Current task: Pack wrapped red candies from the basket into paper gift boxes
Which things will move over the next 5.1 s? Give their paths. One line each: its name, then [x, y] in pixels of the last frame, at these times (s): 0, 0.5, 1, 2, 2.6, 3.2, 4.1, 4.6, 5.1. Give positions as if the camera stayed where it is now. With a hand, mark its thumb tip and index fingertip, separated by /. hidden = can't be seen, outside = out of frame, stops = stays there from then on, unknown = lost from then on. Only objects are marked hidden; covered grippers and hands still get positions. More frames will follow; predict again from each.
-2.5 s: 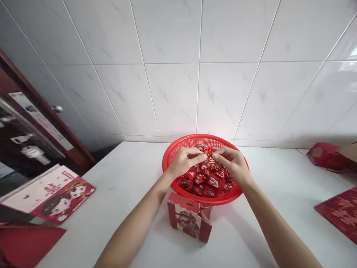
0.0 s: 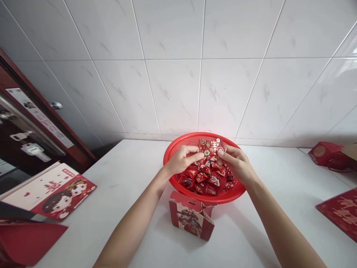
red candy packet with gold lettering and flowers: [211, 147] [211, 148] [211, 153] stops
right hand: [217, 151]/[222, 161] [216, 152]/[219, 162] [211, 154]/[221, 163] [210, 160]/[223, 165] stops

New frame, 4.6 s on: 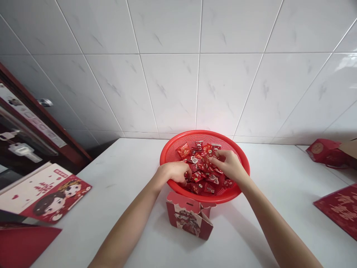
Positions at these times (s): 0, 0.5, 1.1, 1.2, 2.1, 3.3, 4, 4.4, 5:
red candy packet with gold lettering and flowers: [210, 153] [210, 152] [210, 152] [210, 152] [217, 149] [225, 145] [227, 144] [217, 147] [211, 152]
dark red candy packet with white label: [213, 178] [213, 178] [213, 178] [213, 178] [213, 178] hidden [207, 154] [202, 150] [203, 142]
left hand: [184, 186]/[188, 184] [186, 175]/[192, 179] [184, 171]/[194, 172] [183, 169]/[194, 168] [181, 171]/[189, 174] unknown
right hand: [209, 157]/[222, 163] [211, 157]/[217, 161] [211, 156]/[218, 161] [211, 156]/[218, 161] [219, 146]/[223, 152] [228, 140]/[230, 146] [231, 139]/[233, 144] [219, 144]/[223, 146] [215, 150]/[216, 145]

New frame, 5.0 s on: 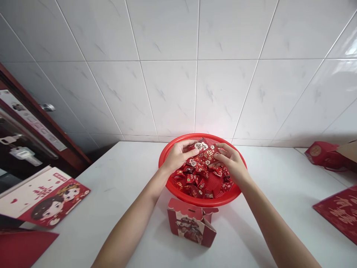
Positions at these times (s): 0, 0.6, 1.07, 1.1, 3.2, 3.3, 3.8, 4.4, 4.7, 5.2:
red candy packet with gold lettering and flowers: [209, 155] [207, 161] [200, 154] [199, 154] [196, 150] [196, 150] [195, 149] [197, 149] [197, 148] [192, 144]
dark red candy packet with white label: [200, 146] [204, 152] [197, 143] [196, 143] [190, 139] [191, 139] [189, 138] [192, 137] [193, 137] [185, 132]
small orange-red wrapped candy: hidden hidden hidden hidden hidden hidden [207, 139] [218, 148] hidden hidden
left hand: [203, 150]/[202, 142] [207, 155]/[206, 156] [200, 146]/[198, 149] [199, 145]/[198, 148] [195, 142]/[195, 144] [195, 142]/[195, 144] [193, 140]/[194, 140] [195, 141]/[195, 141] [194, 142]/[194, 139] [188, 136]/[188, 136]
right hand: [212, 154]/[213, 148] [209, 151]/[213, 157] [223, 151]/[221, 153] [223, 153]/[221, 155] unknown

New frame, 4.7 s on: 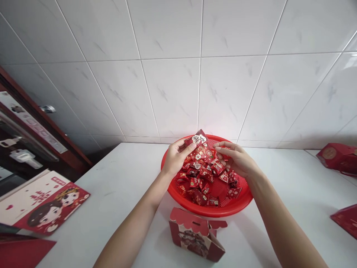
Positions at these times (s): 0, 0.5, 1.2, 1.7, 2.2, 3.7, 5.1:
red candy packet with gold lettering and flowers: [201, 151] [195, 146] stops
dark red candy packet with white label: [197, 139] [190, 134] [188, 133] stops
left hand: [198, 144]/[198, 141] [192, 138]/[191, 138] [190, 137]/[189, 138] stops
right hand: [214, 148]/[215, 149] [209, 163]/[207, 163] [221, 158]/[216, 158] [217, 171]/[216, 163] [206, 157]/[206, 159] [208, 171]/[212, 171] [211, 163]/[210, 162]

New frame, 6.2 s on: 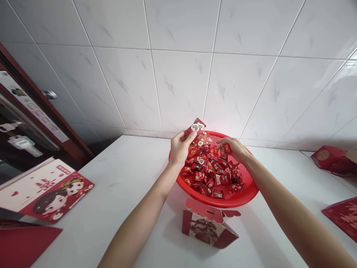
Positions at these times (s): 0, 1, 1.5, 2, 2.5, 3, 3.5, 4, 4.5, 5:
small dark red candy with pale emblem: hidden hidden [200, 157] [224, 140] [227, 168] hidden hidden hidden hidden hidden
right hand: [220, 145]/[217, 144] [198, 161]/[200, 158] [202, 161]/[200, 157] [219, 139]/[222, 142] [224, 162]/[226, 166] [238, 174]/[230, 171] [236, 179]/[227, 171] [235, 181]/[229, 172] [237, 180]/[231, 172] [238, 186]/[235, 178]

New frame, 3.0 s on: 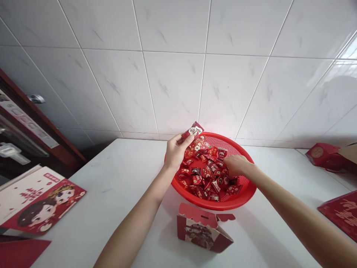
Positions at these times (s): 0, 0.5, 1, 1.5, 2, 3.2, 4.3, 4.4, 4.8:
red candy packet with gold lettering and flowers: [199, 144] [199, 144] [198, 144] [199, 144] [198, 144] [198, 144] [210, 157] [212, 159] [212, 163]
dark red candy packet with white label: [194, 131] [194, 131] [194, 131] [194, 131] [193, 131] [194, 132] [210, 144] [212, 146] [214, 144]
pinkish-red candy packet with white dots: hidden hidden hidden hidden hidden [218, 171] [230, 146] [232, 147] [224, 153]
left hand: [196, 135]/[194, 135] [196, 135]/[194, 135] [196, 135]/[194, 135] [196, 135]/[193, 135] [196, 135]/[194, 136] [196, 136]/[194, 137] [211, 146]/[211, 146] [214, 148]/[214, 147] [219, 149]/[219, 144]
right hand: [235, 174]/[227, 172] [233, 179]/[224, 172] [232, 181]/[226, 173] [234, 181]/[228, 173] [234, 188]/[232, 179] [218, 173]/[219, 171] [231, 148]/[233, 151] [232, 146]/[235, 152] [227, 157]/[223, 157]

